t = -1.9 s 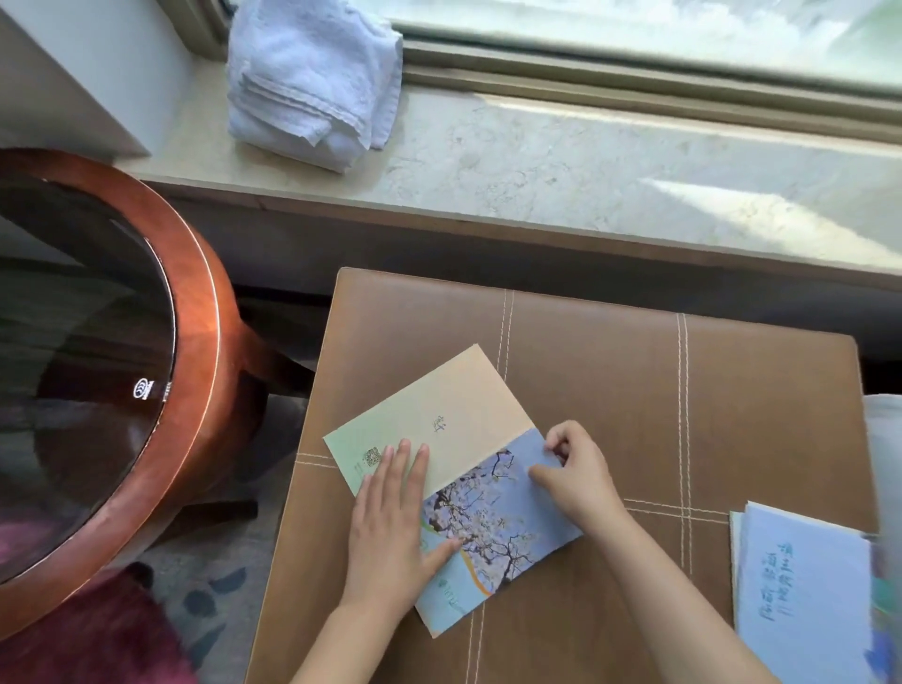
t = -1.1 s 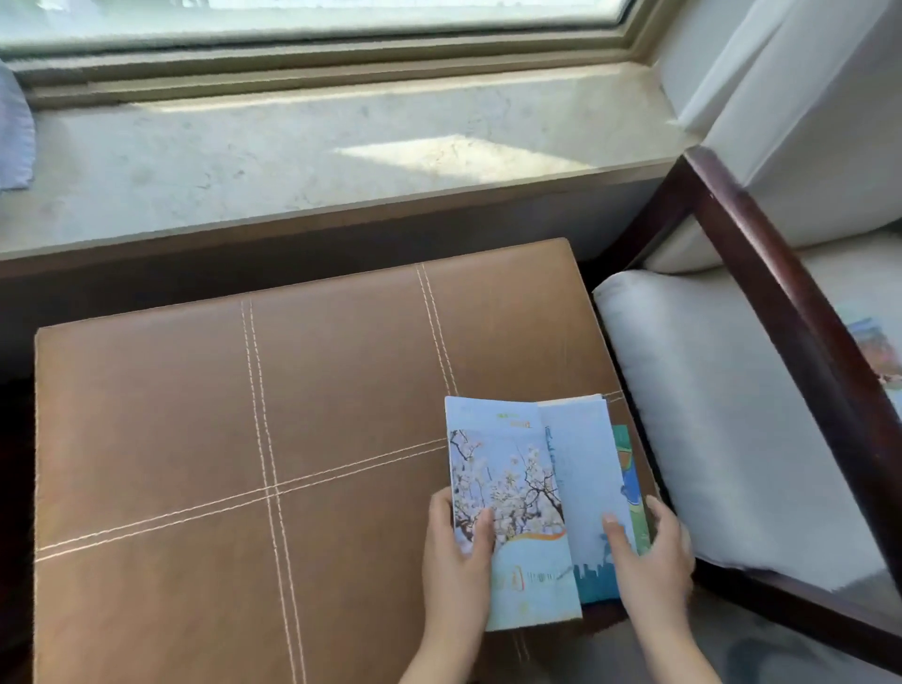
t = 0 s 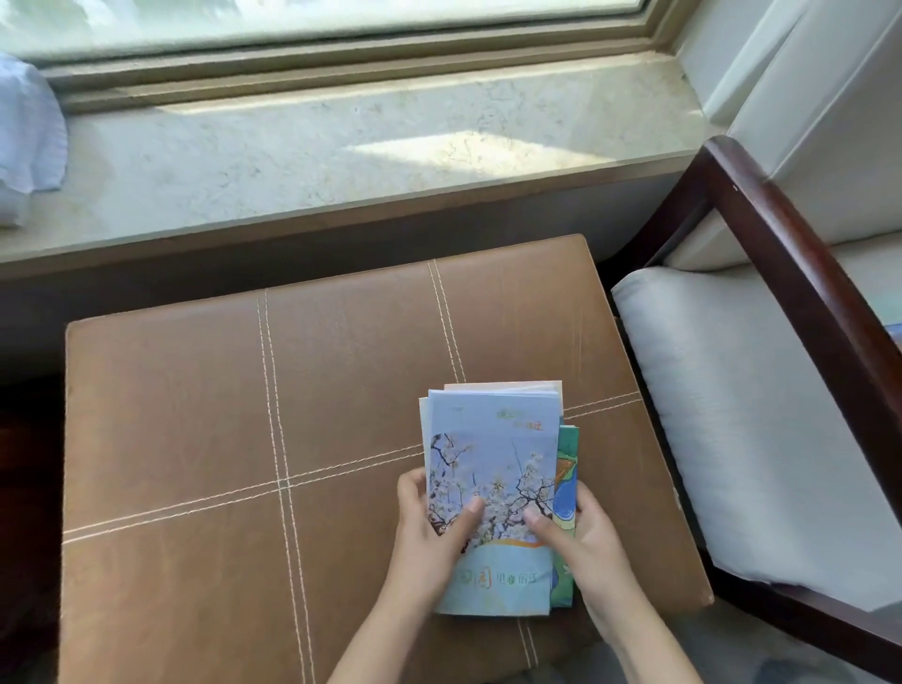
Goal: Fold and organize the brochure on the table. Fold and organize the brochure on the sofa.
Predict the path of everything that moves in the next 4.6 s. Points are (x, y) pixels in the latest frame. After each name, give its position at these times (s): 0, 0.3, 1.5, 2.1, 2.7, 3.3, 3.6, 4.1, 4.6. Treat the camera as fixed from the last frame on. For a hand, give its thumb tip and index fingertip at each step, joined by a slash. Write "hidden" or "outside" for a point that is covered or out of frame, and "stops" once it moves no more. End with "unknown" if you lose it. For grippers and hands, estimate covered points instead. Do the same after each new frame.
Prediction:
blossom-cover brochure: (490, 502) (443, 474) (386, 481) (388, 489) outside hidden hidden hidden hidden
stack of assorted brochures: (560, 487) (455, 442) (446, 438) (450, 448) hidden hidden hidden hidden hidden
left hand: (484, 498)/(449, 469) (405, 489)/(402, 442) (385, 488)/(352, 468) (386, 485)/(325, 451) outside unknown
right hand: (521, 510)/(530, 475) (471, 499)/(480, 454) (426, 471)/(452, 434) (430, 475)/(479, 425) outside unknown

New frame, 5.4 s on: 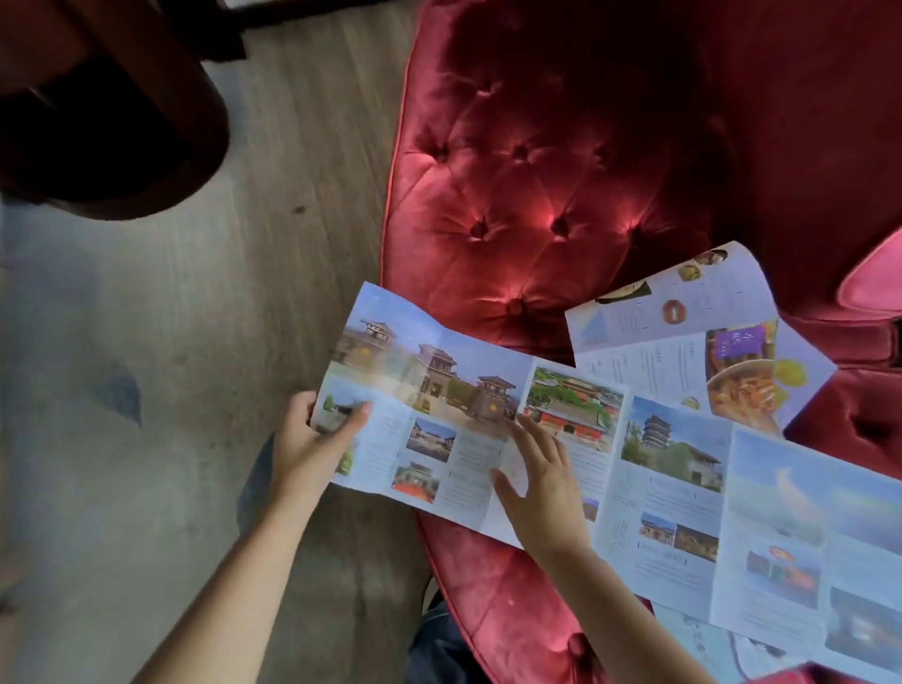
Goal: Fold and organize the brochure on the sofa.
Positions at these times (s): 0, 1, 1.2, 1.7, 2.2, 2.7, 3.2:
horse-statue-cover brochure: (592, 487) (644, 504) (681, 521) (671, 517) (651, 556) (716, 573) (675, 519)
left hand: (374, 407)/(341, 404) (519, 491)/(514, 437) (636, 551)/(620, 484) (619, 514)/(594, 488) (659, 531)/(664, 511) (727, 543)/(716, 495) (678, 520)/(680, 476)
right hand: (496, 466)/(506, 415) (572, 485)/(585, 451) (667, 507)/(621, 478) (672, 534)/(744, 504) (808, 582)/(802, 554) (775, 608)/(793, 578) (730, 555)/(749, 514)

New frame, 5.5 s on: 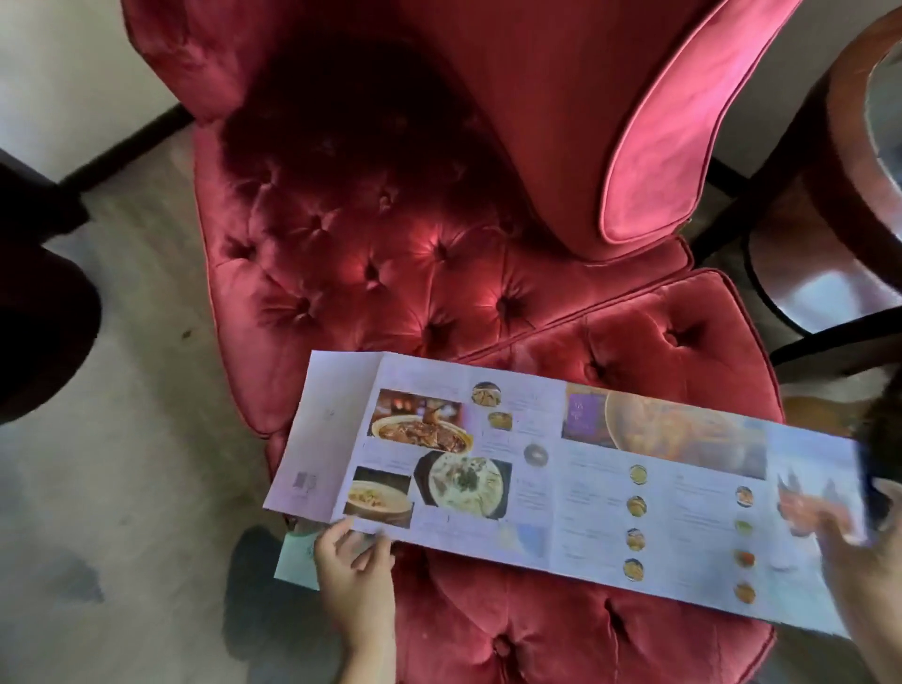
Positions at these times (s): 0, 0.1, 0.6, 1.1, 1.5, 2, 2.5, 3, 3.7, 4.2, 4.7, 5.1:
horse-statue-cover brochure: (297, 560) (297, 560) (297, 560) (297, 560) (297, 560) (297, 560) (297, 560) (297, 560) (336, 487) (369, 424) (490, 428) hidden
crab-cover food brochure: (564, 479) (545, 481) (516, 470) (587, 476) (600, 477) (610, 501) (578, 508) (501, 499) (322, 506) (421, 464) (474, 448) (483, 421)
left hand: (386, 525)/(360, 516) (360, 529)/(335, 534) (378, 474)/(329, 441) (509, 535)/(503, 482) (572, 518)/(479, 456) (476, 511)/(490, 480) (426, 516)/(437, 483) (466, 505)/(480, 497) (312, 541)/(289, 502) (400, 481)/(393, 444) (457, 469)/(454, 448) (466, 461)/(453, 438)
right hand: (800, 502)/(854, 491) (731, 494)/(748, 485) (509, 512)/(538, 450) (547, 489)/(546, 456) (650, 504)/(668, 472) (662, 557)/(715, 532) (679, 571)/(662, 549) (510, 541)/(537, 512) (360, 518)/(390, 504) (461, 494)/(449, 473) (505, 464)/(490, 447) (510, 468)/(497, 439)

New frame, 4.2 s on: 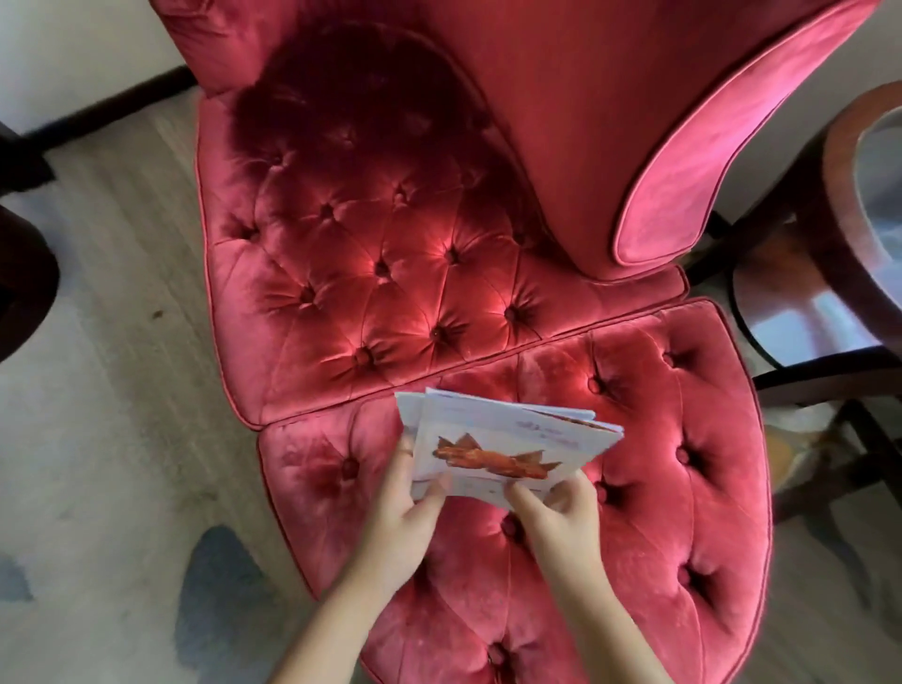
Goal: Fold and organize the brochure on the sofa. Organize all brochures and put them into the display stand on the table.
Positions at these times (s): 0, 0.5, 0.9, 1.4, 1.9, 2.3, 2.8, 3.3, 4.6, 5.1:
horse-statue-cover brochure: (410, 412) (524, 427) hidden hidden hidden hidden hidden hidden hidden hidden
crab-cover food brochure: (500, 454) (522, 444) (525, 418) (819, 342) hidden hidden hidden outside outside outside
left hand: (442, 472)/(438, 434) (488, 465)/(487, 444) (500, 457)/(489, 434) (719, 394)/(731, 361) unknown
right hand: (511, 488)/(502, 467) (538, 464)/(527, 446) (544, 468)/(536, 439) (871, 416)/outside unknown

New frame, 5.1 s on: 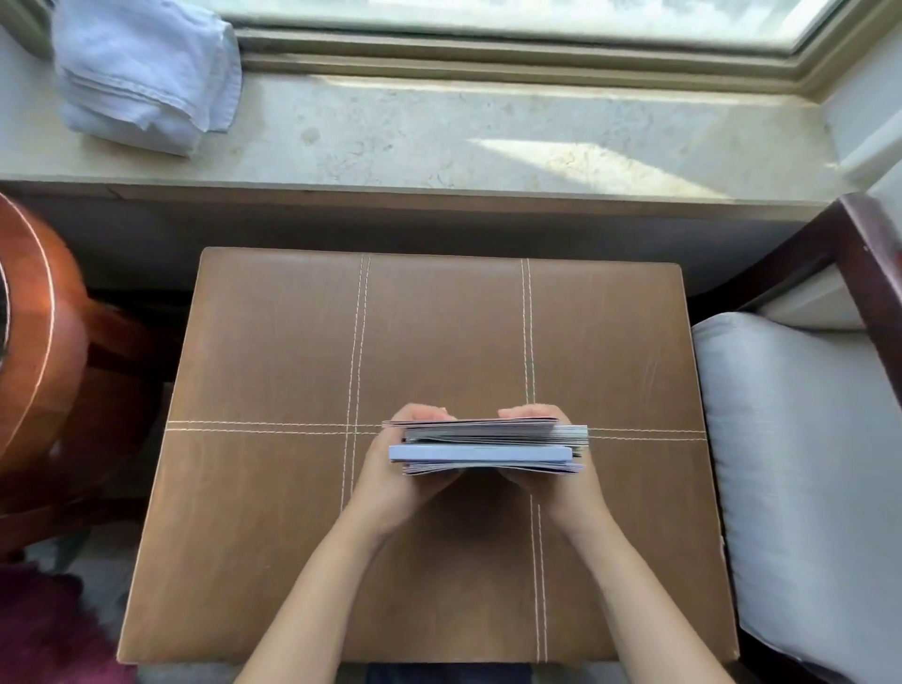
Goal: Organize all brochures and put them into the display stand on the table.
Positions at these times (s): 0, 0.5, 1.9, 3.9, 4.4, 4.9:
stack of assorted brochures: (489, 440) (484, 420) outside outside outside hidden
crab-cover food brochure: (486, 467) (483, 480) outside outside outside hidden
left hand: (464, 464)/(449, 426) (442, 496)/(446, 478) outside outside unknown
right hand: (502, 466)/(512, 427) (500, 495)/(515, 475) outside outside unknown

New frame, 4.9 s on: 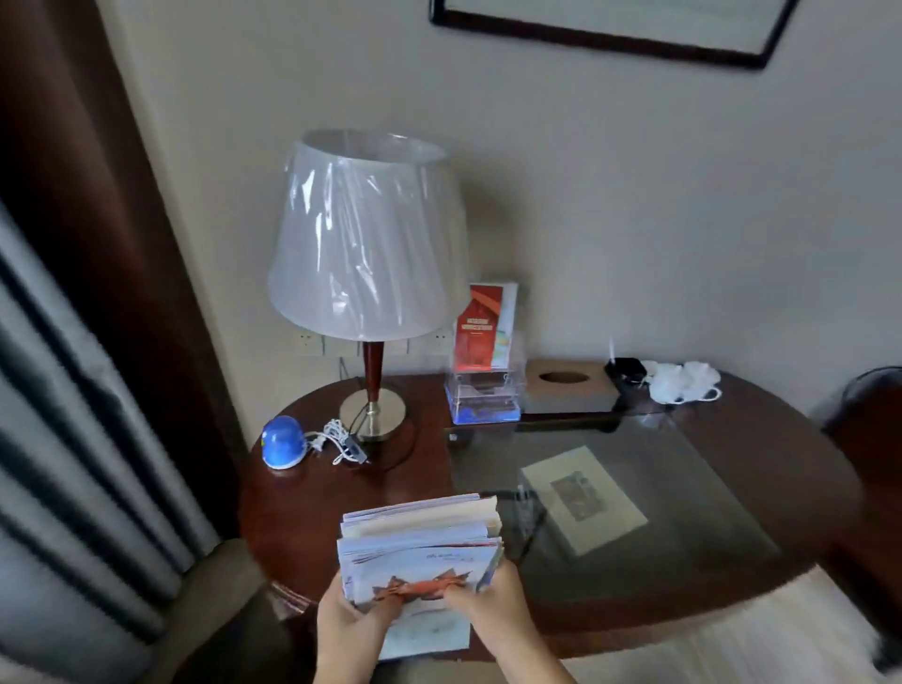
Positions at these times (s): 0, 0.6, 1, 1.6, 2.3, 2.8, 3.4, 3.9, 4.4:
stack of assorted brochures: (420, 525) (656, 457) (624, 436) (612, 405) (628, 451) (638, 461) stops
crab-cover food brochure: (420, 590) (646, 499) (614, 470) (609, 451) (599, 489) (617, 487) (642, 484) (682, 466) (694, 481)
left hand: (393, 606)/(383, 571) (614, 514)/(614, 483) (585, 480)/(590, 464) (594, 468)/(590, 453) (585, 492)/(540, 478) (596, 511)/(577, 483) (608, 496)/(594, 483) (648, 473)/(633, 445) (601, 485)/(588, 464)
right hand: (435, 600)/(425, 564) (654, 503)/(646, 479) (628, 481)/(618, 461) (618, 463)/(614, 452) (600, 485)/(615, 475) (621, 492)/(630, 492) (643, 487)/(643, 487) (679, 478)/(680, 465) (691, 485)/(693, 463)

